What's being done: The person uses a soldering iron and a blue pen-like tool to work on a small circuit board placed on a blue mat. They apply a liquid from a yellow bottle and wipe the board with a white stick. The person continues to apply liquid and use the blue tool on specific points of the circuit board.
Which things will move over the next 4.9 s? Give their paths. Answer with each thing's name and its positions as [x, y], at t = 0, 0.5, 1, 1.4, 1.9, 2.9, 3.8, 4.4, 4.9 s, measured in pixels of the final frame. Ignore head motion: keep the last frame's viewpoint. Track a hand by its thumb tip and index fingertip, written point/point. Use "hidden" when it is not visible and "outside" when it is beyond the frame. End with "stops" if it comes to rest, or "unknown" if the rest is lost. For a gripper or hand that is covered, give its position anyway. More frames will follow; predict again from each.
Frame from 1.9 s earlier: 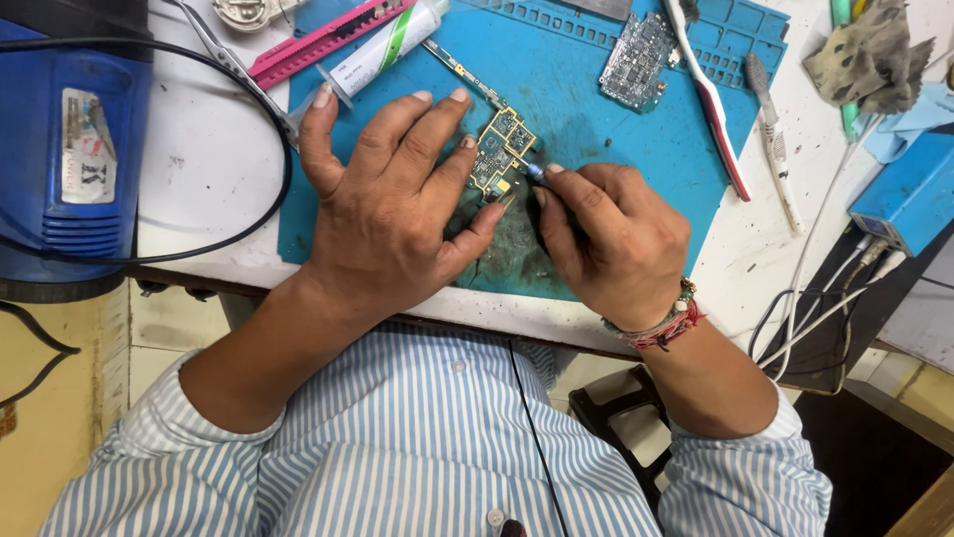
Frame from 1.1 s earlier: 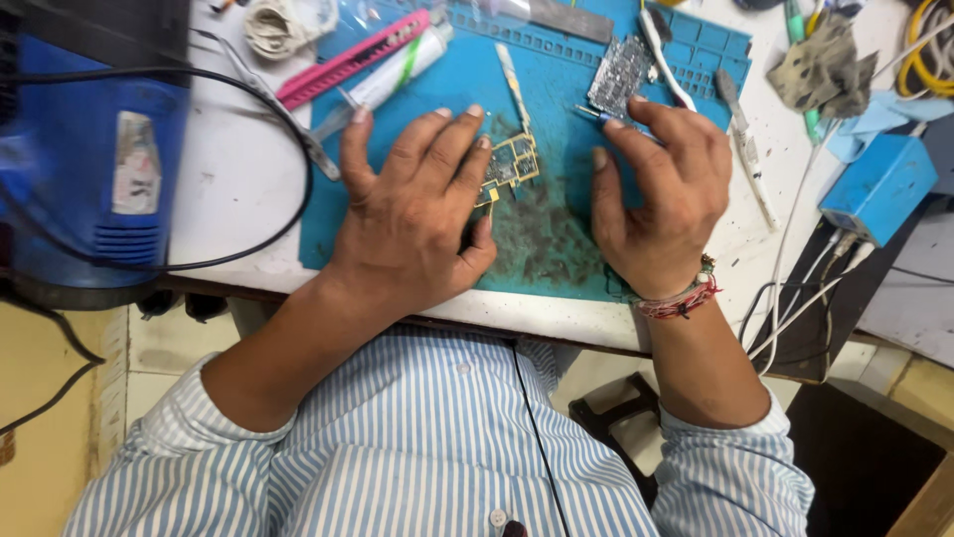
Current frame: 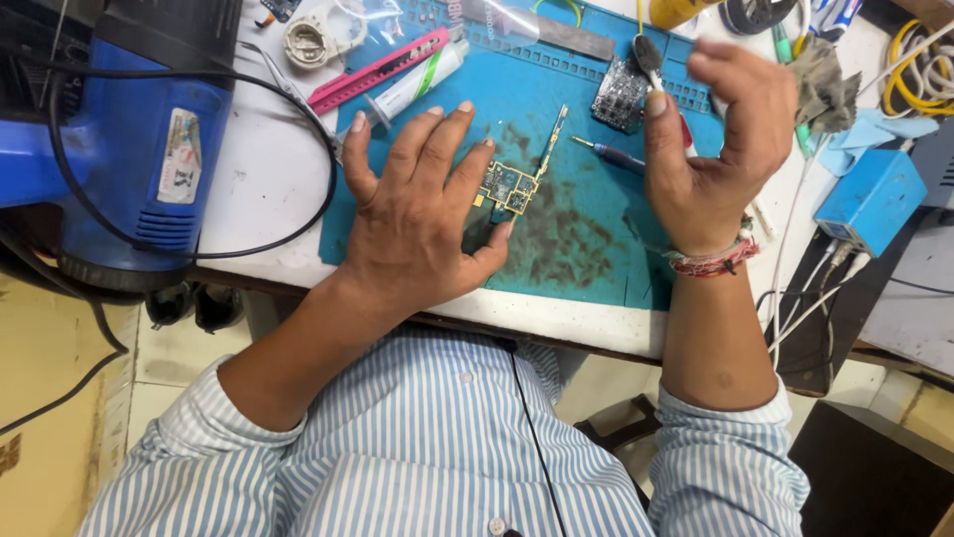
blue pen-like precision tool: [617, 157] [617, 157] [617, 157] [617, 157] [617, 164] [617, 153] [576, 209] [577, 212] [566, 214]
left hand: [506, 228]/[480, 151] [507, 226]/[483, 160] [489, 217]/[484, 156] [504, 223]/[479, 157] [498, 219]/[484, 149] [496, 223]/[490, 145] [492, 220]/[491, 149] [490, 222]/[493, 153] [498, 225]/[491, 147]
right hand: [662, 93]/[701, 66] [750, 106]/[761, 139] [681, 109]/[696, 123] [652, 133]/[674, 153] [597, 169]/[614, 154] [633, 163]/[619, 119] [536, 198]/[545, 195] stops

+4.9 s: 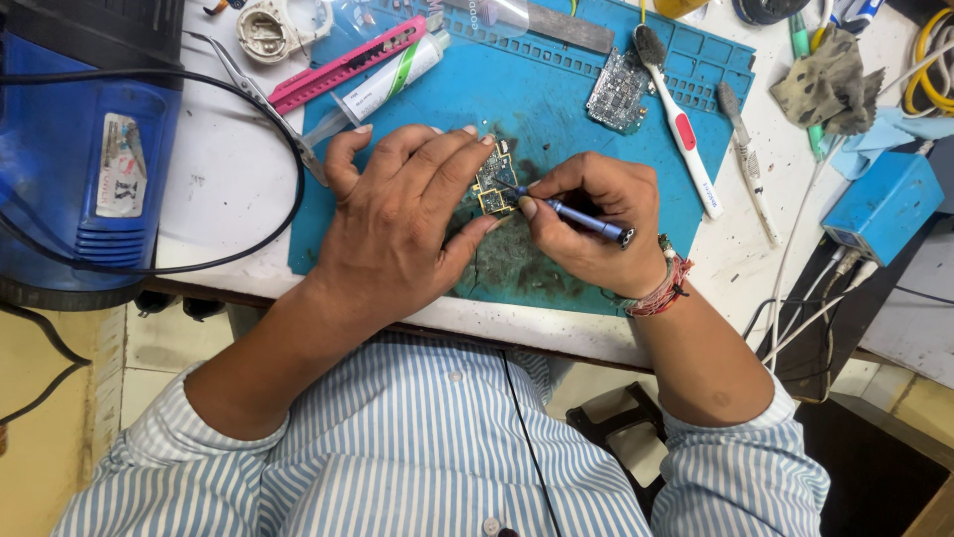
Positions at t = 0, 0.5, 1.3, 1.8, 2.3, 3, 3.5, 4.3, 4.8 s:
right hand: [529, 204]/[542, 198] [531, 204]/[543, 199] [529, 207]/[541, 202] [529, 209]/[540, 203] [528, 209]/[538, 203] [528, 209]/[539, 204] [529, 209]/[539, 203] [503, 199]/[513, 186] [523, 210]/[531, 199]

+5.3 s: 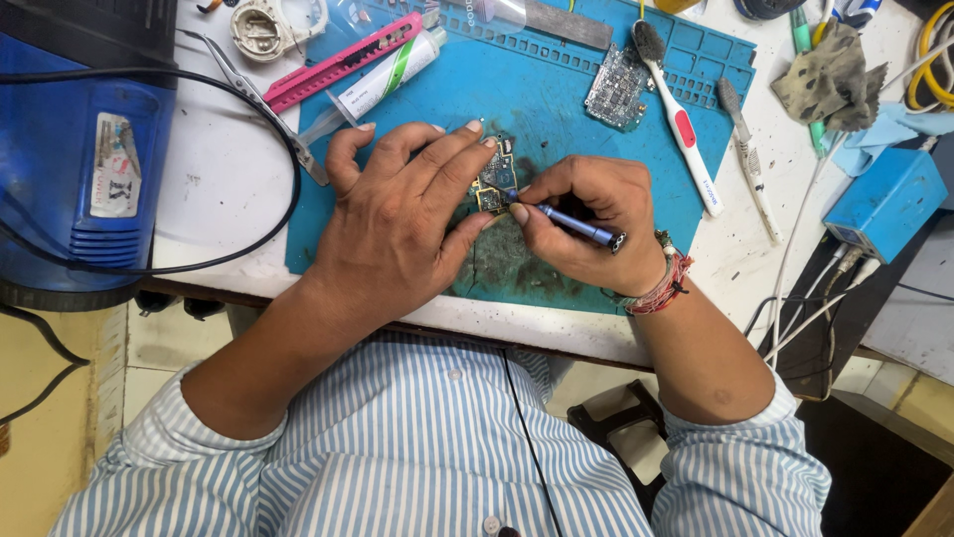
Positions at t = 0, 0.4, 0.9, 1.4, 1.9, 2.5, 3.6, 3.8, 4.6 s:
blue pen-like precision tool: [558, 216] [556, 218] [556, 218] [572, 217] [585, 204] [602, 176] [575, 215] [559, 216] [556, 218]
white syringe with green stripe: [386, 75] [386, 75] [386, 75] [386, 75] [389, 79] [446, 136] [422, 89] [430, 102] [430, 102]
pink utility knife: [341, 61] [341, 61] [341, 61] [341, 61] [397, 53] [414, 73] [304, 56] stops
right hand: [523, 211]/[532, 200] [524, 213]/[533, 205] [524, 216]/[533, 205] [530, 207]/[543, 196] [552, 193]/[564, 181] [578, 168]/[588, 150] [539, 209]/[551, 195] [528, 212]/[539, 199] [524, 214]/[535, 202]

